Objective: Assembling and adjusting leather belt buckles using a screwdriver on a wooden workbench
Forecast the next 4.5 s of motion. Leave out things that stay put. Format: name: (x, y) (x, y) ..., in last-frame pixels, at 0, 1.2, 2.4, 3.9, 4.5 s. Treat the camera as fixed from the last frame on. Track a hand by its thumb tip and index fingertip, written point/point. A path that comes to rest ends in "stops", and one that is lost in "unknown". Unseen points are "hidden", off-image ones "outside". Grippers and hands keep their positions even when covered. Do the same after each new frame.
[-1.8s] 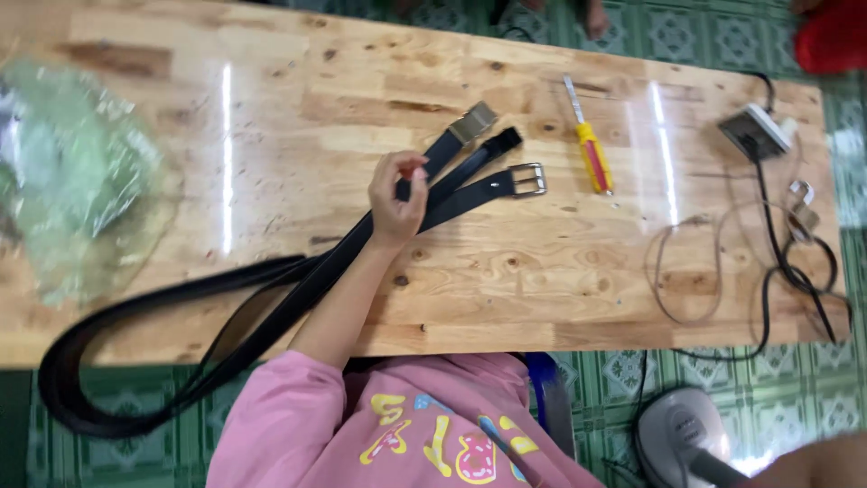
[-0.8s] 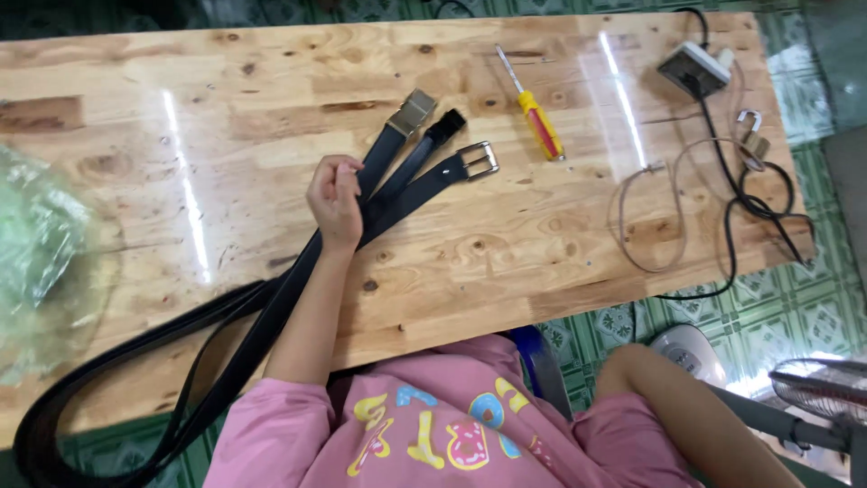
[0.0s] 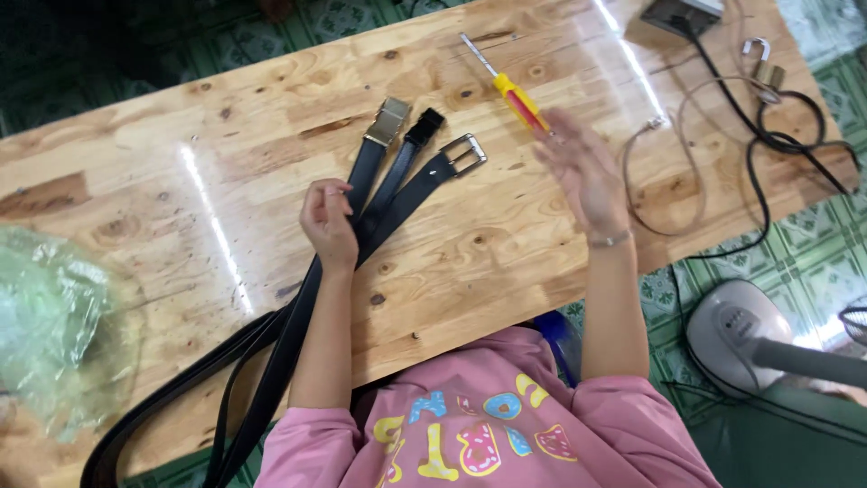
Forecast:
yellow and red screwdriver: (507, 88) (463, 118) (492, 97) stops
black belt with gold plate buckle: (308, 289) (321, 267) (322, 269) (315, 260) (269, 235)
textured belt with black buckle: (393, 180) (398, 159) (399, 167) (412, 153) (412, 153)
left hand: (329, 186)/(349, 190) (396, 188)/(386, 169) (395, 200)/(377, 187) (378, 144)/(356, 121) (316, 49)/(283, 5)
right hand: (563, 146)/(556, 113) (486, 153)/(492, 126) (510, 136)/(521, 108) stops

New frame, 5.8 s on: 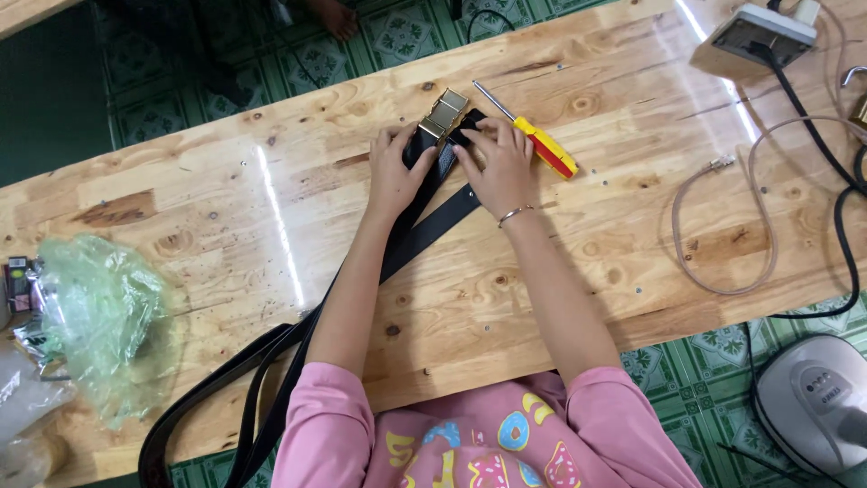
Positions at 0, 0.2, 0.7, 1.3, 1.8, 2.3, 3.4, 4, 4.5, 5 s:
black belt with gold plate buckle: (396, 237) (394, 240) (392, 238) (396, 241) (372, 230) (337, 300) (345, 281) (353, 272) (353, 269) (342, 276)
textured belt with black buckle: (436, 169) (438, 170) (435, 173) (436, 176) (422, 188) stops
left hand: (435, 148)/(417, 123) (436, 150)/(420, 125) (435, 151)/(421, 127) (436, 155)/(423, 127) (379, 245)/(369, 225) (326, 347)/(306, 326) (340, 312)/(317, 294) (345, 304)/(325, 288) (335, 308)/(329, 283) (335, 321)/(317, 290)
right hand: (456, 149)/(463, 135) (454, 152)/(459, 139) (452, 158)/(457, 144) (450, 160)/(448, 124) (445, 162)/(421, 134) (442, 163)/(416, 136) (443, 164)/(420, 134) (444, 161)/(424, 137) (443, 162)/(426, 135) (442, 164)/(440, 119)

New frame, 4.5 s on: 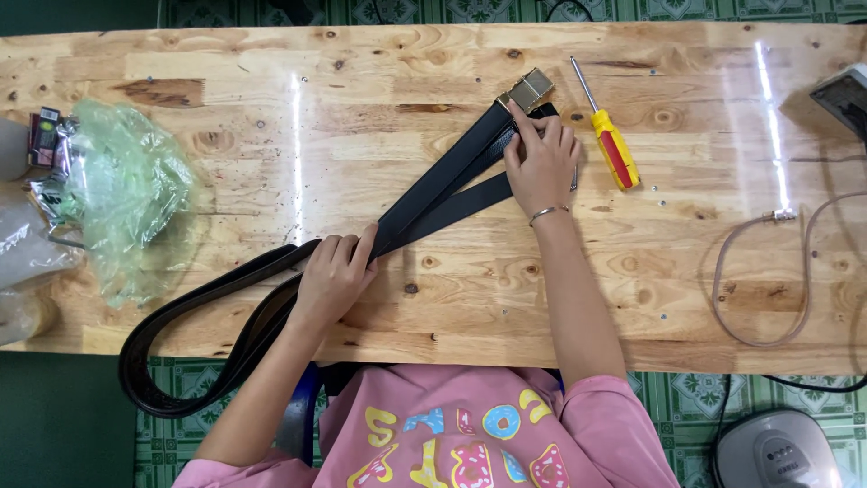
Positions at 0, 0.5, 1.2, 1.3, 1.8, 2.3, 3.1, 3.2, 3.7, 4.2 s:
yellow and red screwdriver: (603, 125) (603, 125) (603, 125) (603, 125) (603, 125) (603, 125) (603, 125) (603, 125) (607, 131) (598, 180)
black belt with silver pin buckle: (458, 206) (458, 206) (458, 206) (458, 206) (458, 206) (451, 208) (445, 210) (445, 210) (441, 211) (437, 215)
left hand: (370, 253)/(372, 226) (366, 266)/(357, 230) (370, 263)/(365, 228) (370, 263)/(364, 228) (400, 260)/(386, 217) (523, 223)/(523, 189) (523, 225)/(520, 182) (522, 225)/(521, 183) (520, 211)/(520, 159) (512, 213)/(524, 173)
right hand: (516, 137)/(509, 105) (515, 139)/(531, 92) (510, 142)/(537, 92) (510, 141)/(537, 93) (593, 159)/(602, 145) (546, 184)/(563, 159) (538, 181)/(554, 155) (566, 169)/(579, 145) (607, 169)/(632, 152) (645, 184)/(662, 173)

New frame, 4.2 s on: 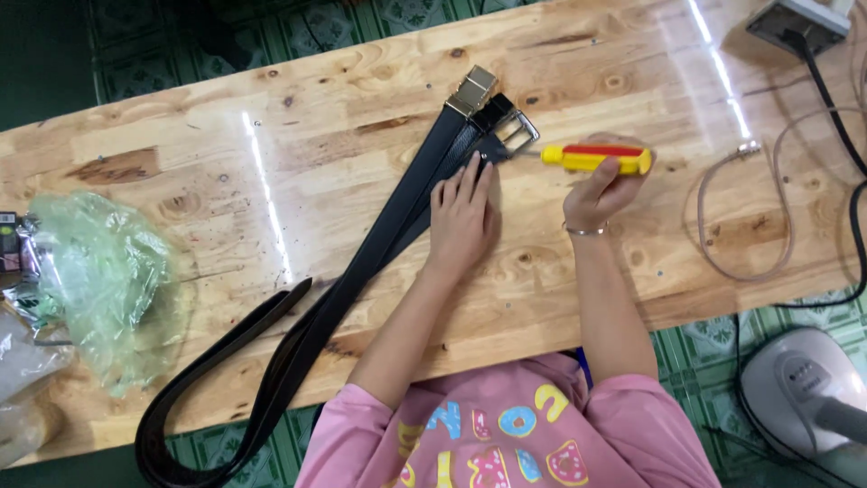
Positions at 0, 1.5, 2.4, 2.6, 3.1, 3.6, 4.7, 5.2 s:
right hand: (607, 150)/(621, 136) (608, 153)/(605, 135) (573, 131)/(604, 118) (574, 134)/(605, 120) (575, 135)/(606, 120) (570, 136)/(600, 122) (572, 138)/(603, 125) (574, 138)/(600, 130)

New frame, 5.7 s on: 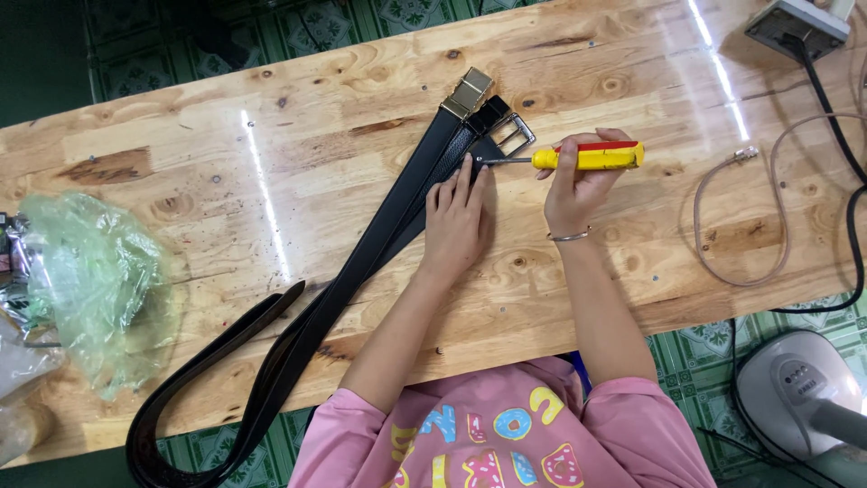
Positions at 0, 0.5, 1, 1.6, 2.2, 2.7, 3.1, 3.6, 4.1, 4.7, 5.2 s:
yellow and red screwdriver: (553, 159) (556, 157) (552, 159) (554, 152) (515, 197) (508, 199) (508, 203) (581, 159) (645, 109) (603, 130) (591, 69)
left hand: (482, 211)/(486, 169) (481, 213)/(485, 169) (483, 213)/(485, 170) (483, 213)/(485, 170) (484, 212)/(486, 172) (484, 210)/(481, 168) (484, 209)/(480, 166) (470, 201)/(471, 164) (474, 195)/(467, 222) (469, 179)/(460, 208) (454, 167)/(448, 198)
right hand: (573, 141)/(603, 132) (579, 140)/(611, 128) (573, 140)/(605, 129) (575, 132)/(604, 123) (495, 204)/(516, 187) (490, 205)/(513, 186) (490, 208)/(514, 194) (607, 145)/(623, 142) (667, 117)/(652, 109) (624, 112)/(605, 108) (607, 35)/(605, 41)

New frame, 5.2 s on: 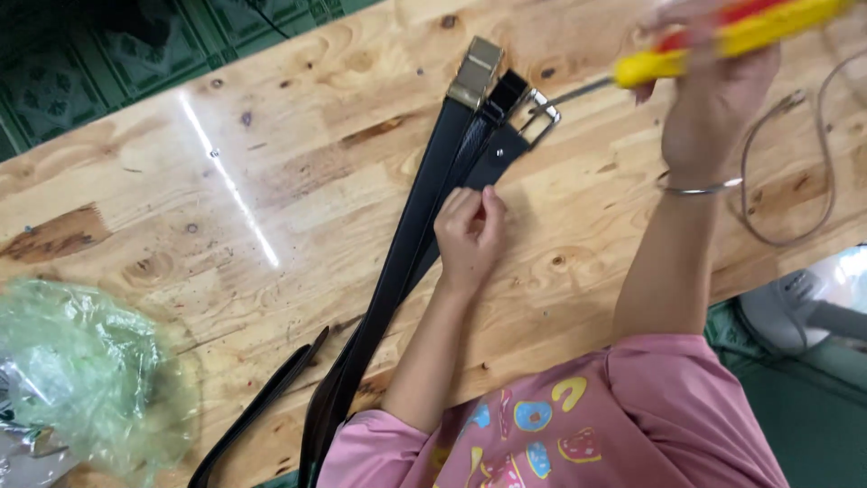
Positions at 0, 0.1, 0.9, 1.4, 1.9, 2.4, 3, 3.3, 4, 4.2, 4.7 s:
yellow and red screwdriver: (671, 60) (617, 81) (559, 111) (569, 110) (563, 108) (565, 118) (580, 130) (588, 136) (562, 99) (575, 73) (598, 71)
left hand: (488, 190)/(483, 226) (488, 188)/(490, 221) (501, 184)/(514, 209) (498, 190)/(510, 216) (496, 190)/(507, 217) (497, 191)/(508, 218) (497, 191)/(508, 220) (499, 192)/(508, 222) (498, 195)/(508, 223) (499, 197)/(499, 224) (494, 193)/(493, 184)
right hand: (703, 17)/(688, 17) (569, 92)/(595, 61) (518, 146)/(542, 110) (531, 141)/(578, 103) (525, 139)/(557, 101) (545, 140)/(592, 66) (550, 108)/(568, 89) (572, 137)/(578, 49) (544, 86)/(556, 66) (566, 50)/(565, 54) (625, 45)/(610, 50)

